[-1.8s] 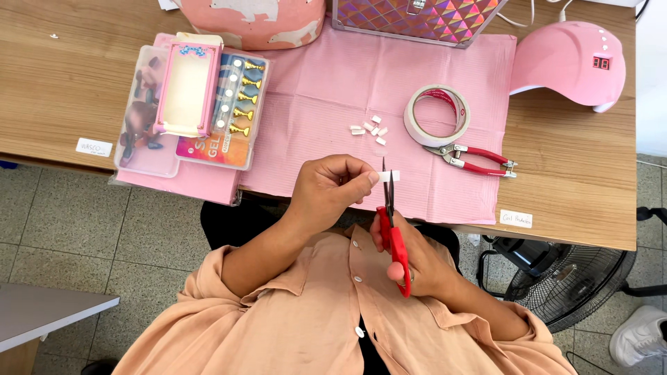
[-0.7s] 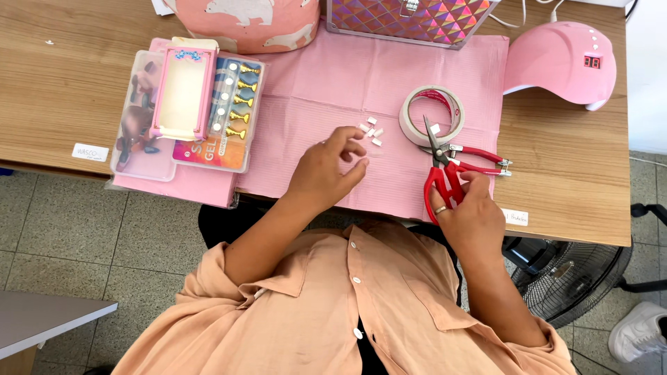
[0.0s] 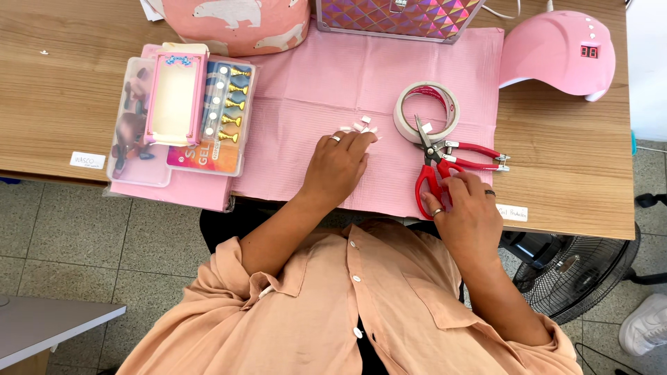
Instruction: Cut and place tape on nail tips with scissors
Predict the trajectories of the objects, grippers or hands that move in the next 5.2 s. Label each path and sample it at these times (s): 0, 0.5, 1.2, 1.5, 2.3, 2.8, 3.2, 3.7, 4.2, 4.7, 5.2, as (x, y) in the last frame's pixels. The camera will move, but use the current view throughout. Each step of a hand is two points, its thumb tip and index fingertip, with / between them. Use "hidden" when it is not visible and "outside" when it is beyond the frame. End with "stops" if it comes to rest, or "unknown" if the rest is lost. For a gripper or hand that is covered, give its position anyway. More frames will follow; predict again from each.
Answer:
small white tape piece: hidden hidden (352, 148) (357, 146) (375, 155) (430, 170) (393, 162) (392, 146) (377, 181) stops
left hand: (365, 155)/(371, 138) (341, 153)/(345, 132) (358, 167)/(349, 146) (365, 177)/(354, 151) (377, 192)/(374, 157) (373, 194)/(361, 141) (366, 185)/(345, 130) (374, 178)/(375, 165) (376, 185)/(377, 174) stops
right hand: (426, 195)/(449, 185) (375, 159)/(376, 154) (369, 166)/(371, 165) (367, 180)/(379, 176) (379, 154)/(382, 156) (432, 171)/(434, 171) (380, 185)/(400, 166) (379, 174)/(396, 153) (383, 181)/(382, 185) (381, 182)/(382, 190) (377, 181)/(378, 189)

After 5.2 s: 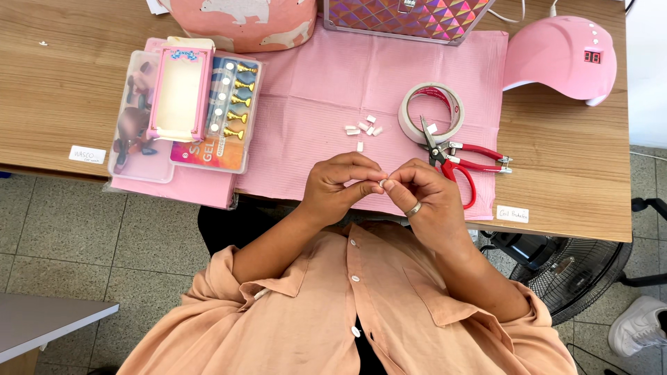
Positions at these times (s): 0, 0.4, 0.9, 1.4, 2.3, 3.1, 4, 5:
small white tape piece: (382, 183) (381, 185) (380, 188) (377, 188) hidden (372, 139) stops
left hand: (383, 188)/(384, 177) (387, 191)/(387, 186) (382, 191)/(384, 181) (381, 193)/(379, 185) (370, 170)/(364, 165) (349, 154)/(352, 148) (360, 155)/(365, 147) (380, 157)/(388, 151)
right hand: (385, 180)/(386, 188) (383, 187)/(385, 193) (390, 189)/(383, 186) (379, 197)/(378, 188) (406, 168)/(402, 162) (385, 139)/(393, 138) (379, 163)/(383, 162) (429, 133)/(436, 129)

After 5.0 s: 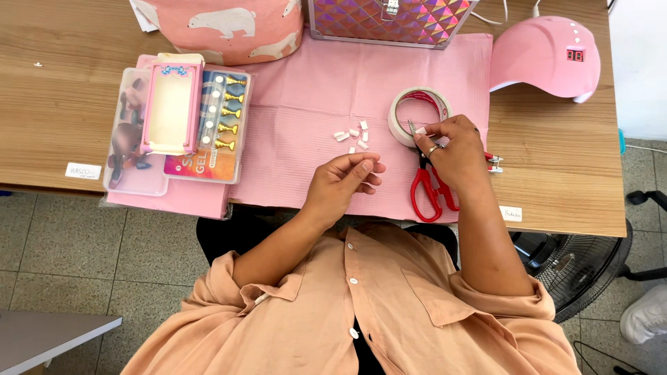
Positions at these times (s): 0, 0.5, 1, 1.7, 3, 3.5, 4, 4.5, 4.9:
small white tape piece: (420, 131) (401, 157) (375, 191) (373, 186) hidden hidden (384, 175) (375, 174) (373, 175)
left hand: (369, 162)/(377, 156) (360, 160)/(370, 156) (372, 181)/(381, 174) (370, 177)/(375, 169) (365, 175)/(374, 172) (361, 177)/(372, 175) (365, 174)/(363, 158) (368, 178)/(367, 164) (366, 179)/(370, 169)
right hand: (419, 136)/(425, 132) (421, 137)/(419, 140) (382, 185)/(383, 188) (377, 183)/(382, 187) (379, 175)/(380, 180) (374, 174)/(377, 175) (391, 173)/(387, 173) (384, 171)/(381, 175) (380, 171)/(381, 178)

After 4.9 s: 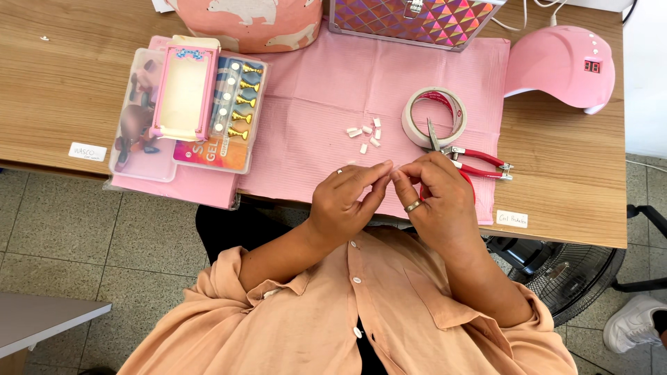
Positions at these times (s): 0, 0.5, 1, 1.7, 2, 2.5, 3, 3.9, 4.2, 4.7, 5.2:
small white tape piece: (393, 171) (390, 172) (388, 173) (393, 187) (392, 188) (394, 187) (393, 185) (392, 186) (394, 189) (396, 187) (397, 184)
left hand: (384, 176)/(390, 166) (381, 175)/(389, 172) (382, 177)/(382, 153) (383, 191)/(383, 174) (385, 190)/(387, 182) (384, 185)/(388, 186) (384, 184)/(385, 185) (383, 185)/(385, 185) (383, 186)/(387, 189) (384, 181)/(387, 179) (384, 185)/(390, 182)
right hand: (398, 169)/(399, 175) (394, 172)/(397, 178) (409, 167)/(409, 165) (391, 192)/(392, 180) (389, 193)/(390, 180) (391, 191)/(392, 180) (394, 194)/(394, 178) (392, 193)/(388, 178) (390, 196)/(389, 185) (394, 191)/(388, 185) (395, 185)/(393, 181)

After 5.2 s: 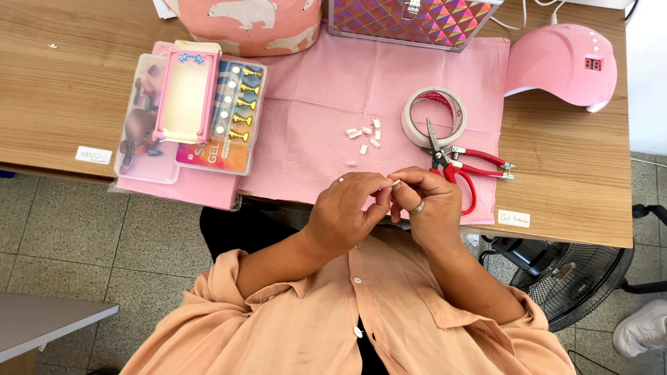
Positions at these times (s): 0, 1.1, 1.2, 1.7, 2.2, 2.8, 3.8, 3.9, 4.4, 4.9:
small white tape piece: (396, 183) (395, 184) (396, 184) (394, 187) (391, 190) (393, 192) (398, 192) (394, 190) (392, 196) (388, 183)
left hand: (383, 184)/(389, 181) (383, 187)/(385, 183) (381, 186)/(382, 181) (386, 187)/(382, 180) (378, 181)/(379, 175) (386, 193)/(390, 188) (391, 199)/(392, 185) (389, 196)/(392, 184) stops
right hand: (395, 184)/(392, 180) (397, 190)/(392, 179) (399, 189)/(394, 178) (396, 191)/(390, 186) (399, 189)/(385, 182) (399, 195)/(398, 188) (403, 196)/(400, 185) (400, 195)/(397, 186) (397, 193)/(390, 207) (398, 182)/(384, 201)

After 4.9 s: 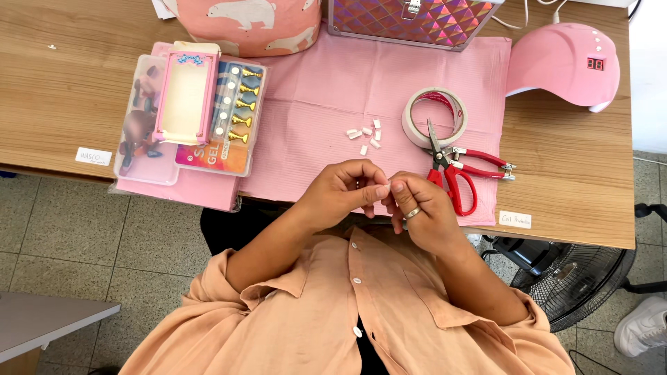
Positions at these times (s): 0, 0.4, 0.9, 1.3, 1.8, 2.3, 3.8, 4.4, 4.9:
red-handled scissors: (444, 168) (444, 168) (444, 168) (441, 172) (458, 185) (406, 231) (403, 223) (405, 227) (410, 223)
small white tape piece: (388, 182) (384, 173) (405, 166) (383, 162) (386, 171) (391, 181) (387, 179) (384, 180) (381, 181)
left hand: (388, 191)/(390, 185) (379, 172)/(378, 173) (393, 182)/(393, 162) (377, 161)/(379, 155) (380, 169)/(385, 162) (383, 180)/(385, 173) (384, 178)/(381, 169) (383, 180)/(381, 170) (378, 178)/(379, 174)
right hand: (398, 181)/(384, 200) (386, 174)/(396, 181) (411, 171)/(405, 169) (437, 184)/(460, 175) (440, 209)/(436, 188) (424, 269)/(381, 235) (395, 240)/(391, 242) (408, 250)/(387, 241) (418, 244)/(380, 228)

